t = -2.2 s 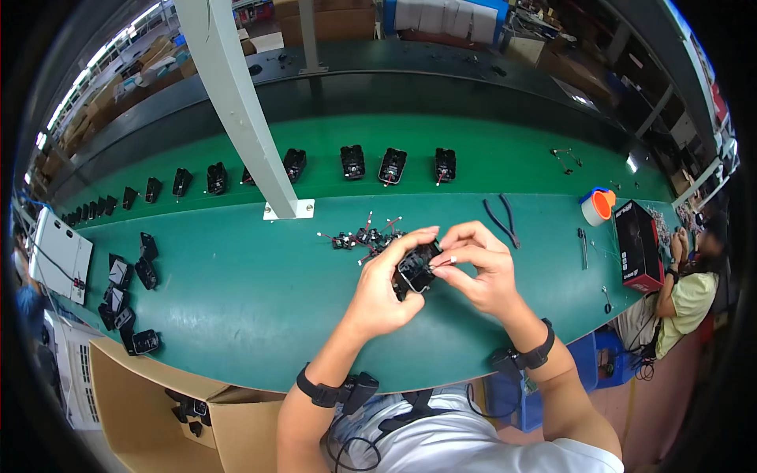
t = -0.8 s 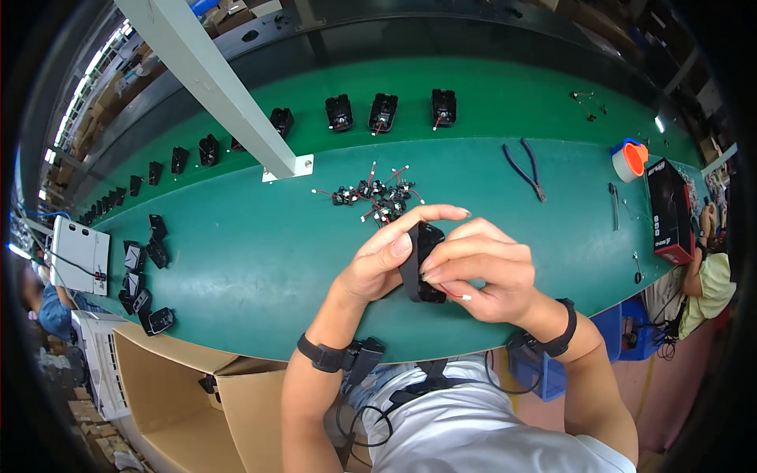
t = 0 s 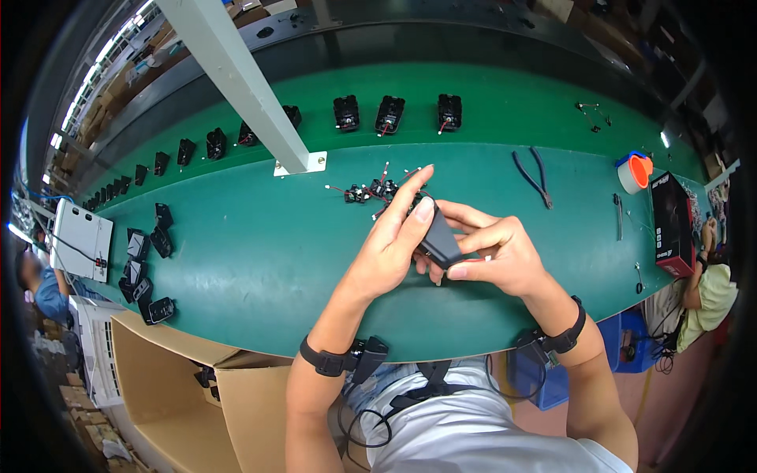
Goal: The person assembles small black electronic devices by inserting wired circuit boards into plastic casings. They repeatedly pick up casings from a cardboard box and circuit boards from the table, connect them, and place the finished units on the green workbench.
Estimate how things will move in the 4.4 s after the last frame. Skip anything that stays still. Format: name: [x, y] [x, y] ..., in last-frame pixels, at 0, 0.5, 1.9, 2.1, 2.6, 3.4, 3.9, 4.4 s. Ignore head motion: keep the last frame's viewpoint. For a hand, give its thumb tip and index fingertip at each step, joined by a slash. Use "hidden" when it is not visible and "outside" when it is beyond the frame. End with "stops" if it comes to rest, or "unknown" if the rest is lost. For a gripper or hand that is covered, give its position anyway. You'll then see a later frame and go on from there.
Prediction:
black plastic casing: [435, 234] [490, 100] [477, 105] stops
black plastic casing: hidden hidden [181, 274] [234, 242] [458, 204] [459, 216] [462, 223] [455, 222]
wired circuit board: hidden hidden [568, 135] [550, 116] [478, 200] [465, 239] [466, 236] [472, 245]
left hand: [421, 201]/[431, 174] [247, 171]/[239, 166] [185, 277]/[182, 263] [236, 261]/[230, 221] [448, 196]/[454, 194] [469, 252]/[450, 172] [475, 255]/[464, 179] [475, 253]/[461, 163]
right hand: [453, 279]/[441, 253] [490, 126]/[491, 109] [570, 138]/[571, 133] [551, 119]/[550, 115] [486, 199]/[489, 185] [476, 240]/[475, 235] [477, 238]/[475, 230] [469, 266]/[465, 230]

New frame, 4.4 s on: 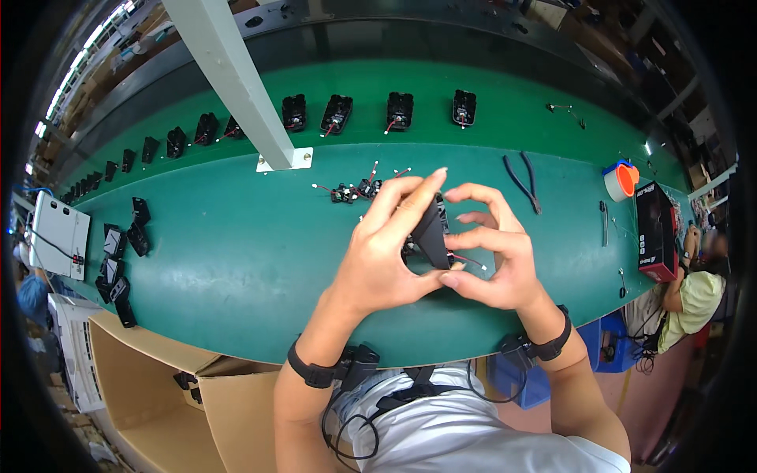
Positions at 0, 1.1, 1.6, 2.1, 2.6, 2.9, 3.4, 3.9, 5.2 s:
black plastic casing: [432, 232] [526, 123] [512, 114] [496, 113] stops
black plastic casing: hidden hidden [145, 232] [176, 247] [408, 184] [405, 186] [414, 219] [433, 226] [432, 222]
wired circuit board: hidden hidden [546, 105] [539, 106] [535, 127] [522, 127] [422, 230] [444, 222] [440, 230]
left hand: [452, 264]/[442, 170] [173, 194]/[153, 176] [154, 247]/[137, 216] [183, 265]/[174, 238] [414, 224]/[433, 165] [433, 218]/[401, 154] [418, 239]/[421, 185] [420, 239]/[436, 194] [447, 261]/[442, 184]
right hand: [446, 278]/[443, 240] [512, 134]/[517, 122] [502, 124]/[506, 105] [539, 113]/[541, 96] [537, 124]/[536, 126] [525, 128]/[526, 127] [438, 230]/[439, 224] [460, 231]/[461, 223] [443, 234]/[448, 228]

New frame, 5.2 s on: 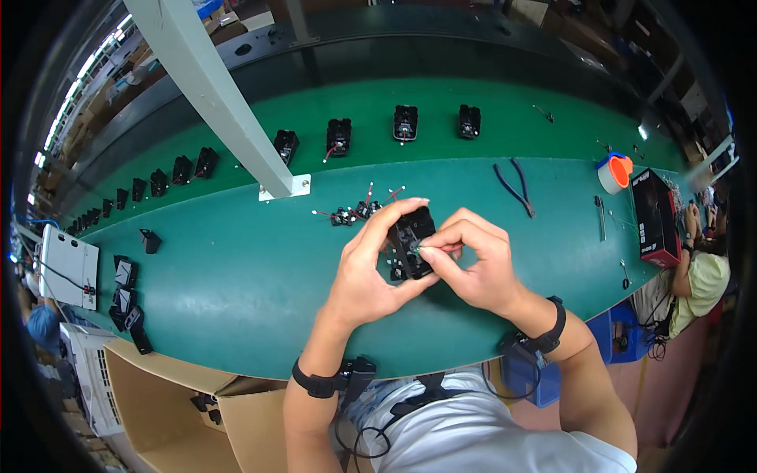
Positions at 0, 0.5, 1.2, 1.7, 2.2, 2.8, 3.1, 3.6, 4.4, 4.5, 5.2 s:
black plastic casing: [413, 241] [415, 247] [409, 244] [410, 260] [444, 134] [465, 122] stops
black plastic casing: [150, 241] [150, 241] [150, 241] [150, 241] [150, 241] [150, 241] [150, 241] [150, 241] [157, 227] [144, 206] [396, 212]
wired circuit board: [549, 117] [549, 117] [549, 117] [549, 117] [549, 117] [537, 119] [529, 120] [525, 212] [502, 234] [504, 222] [429, 201]
left hand: [432, 276]/[418, 204] [435, 290]/[416, 197] [439, 294]/[421, 201] [446, 292]/[411, 219] [401, 228]/[366, 191] [326, 208]/[312, 184] [163, 202]/[155, 195] [138, 244]/[118, 228] [165, 210]/[157, 211] [164, 209]/[145, 192] [399, 234]/[403, 169]
right hand: [424, 251]/[428, 245] [429, 256]/[431, 250] [428, 268]/[420, 260] [435, 278]/[410, 274] [445, 172]/[449, 152] [504, 112]/[506, 99] [536, 128]/[528, 122] [535, 216]/[528, 198] [509, 238]/[508, 233] [513, 227]/[514, 219] [445, 205]/[448, 194]

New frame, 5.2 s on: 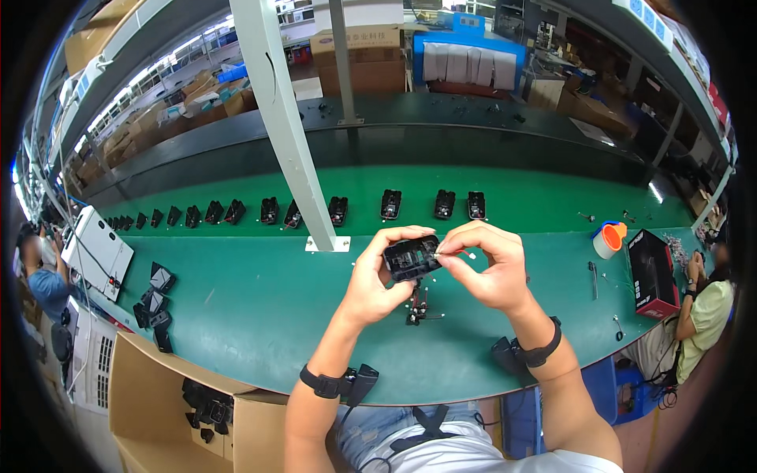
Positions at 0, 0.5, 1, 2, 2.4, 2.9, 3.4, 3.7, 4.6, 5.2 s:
black plastic casing: [412, 258] [413, 254] [415, 258] [428, 233] [509, 201] [494, 203] stops
pile of black casings: [154, 304] [154, 304] [154, 304] [154, 304] [154, 304] [154, 304] [154, 304] [154, 304] [154, 304] [159, 286]
wired circuit board: [435, 255] [415, 236] [417, 249] hidden hidden hidden hidden hidden hidden hidden
wired circuit board: [590, 218] [590, 218] [590, 218] [590, 218] [590, 218] [574, 221] [514, 279] [486, 304] stops
wired circuit board: hidden hidden hidden hidden hidden hidden hidden [272, 272] [388, 305] [388, 305]
left hand: [413, 279]/[419, 234] [415, 275]/[408, 236] [427, 279]/[414, 240] [384, 248]/[382, 235] [376, 259]/[372, 246] [366, 257]/[361, 247] [286, 246]/[291, 242] [220, 272]/[211, 267] [276, 266]/[267, 246] [181, 289]/[163, 265]
right hand: [445, 257]/[447, 248] [426, 255]/[428, 249] [427, 263]/[426, 240] [433, 263]/[432, 244] [509, 217]/[503, 208] [570, 226]/[571, 220] [522, 277]/[522, 274] [494, 292]/[494, 289] [501, 283]/[501, 284] [497, 280]/[498, 283]

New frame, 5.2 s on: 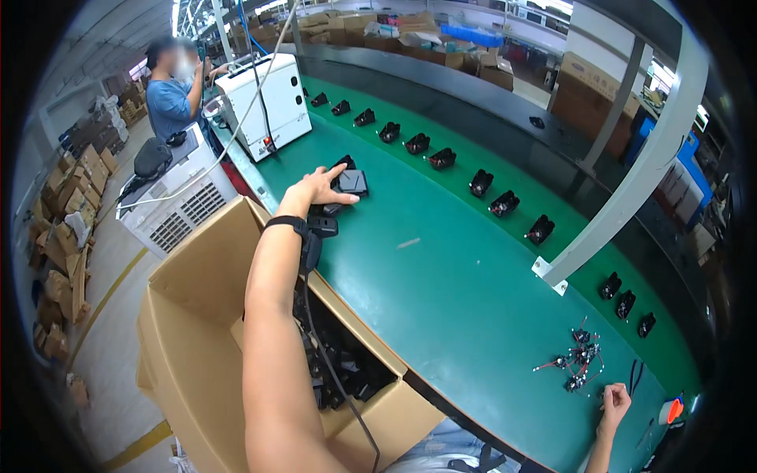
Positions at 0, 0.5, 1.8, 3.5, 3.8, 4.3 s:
black plastic casing: hidden [348, 167] [348, 167] [613, 349] [593, 392] [596, 394]
pile of black casings: [341, 187] [388, 229] [505, 304] stops
wired circuit board: [601, 406] [599, 392] [601, 399] [644, 380] [610, 406] [590, 404]
left hand: [354, 202]/[341, 163] [407, 242]/[397, 193] [406, 221]/[406, 185] [577, 373]/[611, 318] [556, 416]/[589, 363] [559, 426]/[593, 368]
right hand: [608, 388]/[607, 390] [606, 382]/[605, 382] [600, 390]/[599, 390] [619, 382]/[626, 376] [586, 405]/[594, 400] [567, 410]/[578, 404]

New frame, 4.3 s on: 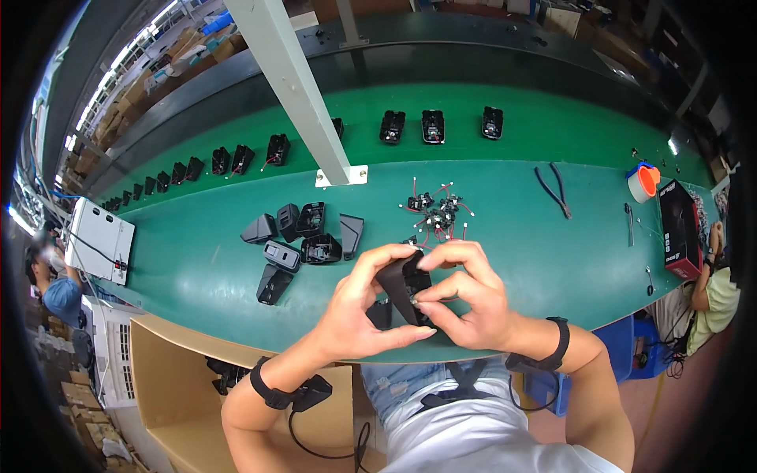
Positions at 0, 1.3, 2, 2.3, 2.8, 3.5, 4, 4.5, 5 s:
black plastic casing: [408, 289] [406, 293] [527, 129] [508, 133] stops
black plastic casing: [380, 315] hidden [391, 303] [408, 309] [411, 303] [419, 290] [424, 283] [445, 291] [447, 290]
wired circuit board: hidden hidden hidden [466, 250] [450, 250] [467, 238] [457, 273] [461, 278] [450, 302]
left hand: [426, 333]/[408, 246] [430, 311]/[429, 253] [378, 324]/[386, 288] [388, 316]/[414, 290] [408, 323]/[410, 283] [415, 306]/[431, 265] [434, 308]/[432, 245] [447, 333]/[441, 254] [449, 318]/[445, 250]
right hand: [424, 307]/[425, 297] [463, 288]/[439, 291] [533, 143]/[530, 126] [476, 251]/[476, 241] [460, 264]/[447, 240] [476, 248]/[474, 232] [466, 284]/[466, 275] [467, 281]/[471, 271] [457, 306]/[461, 299]

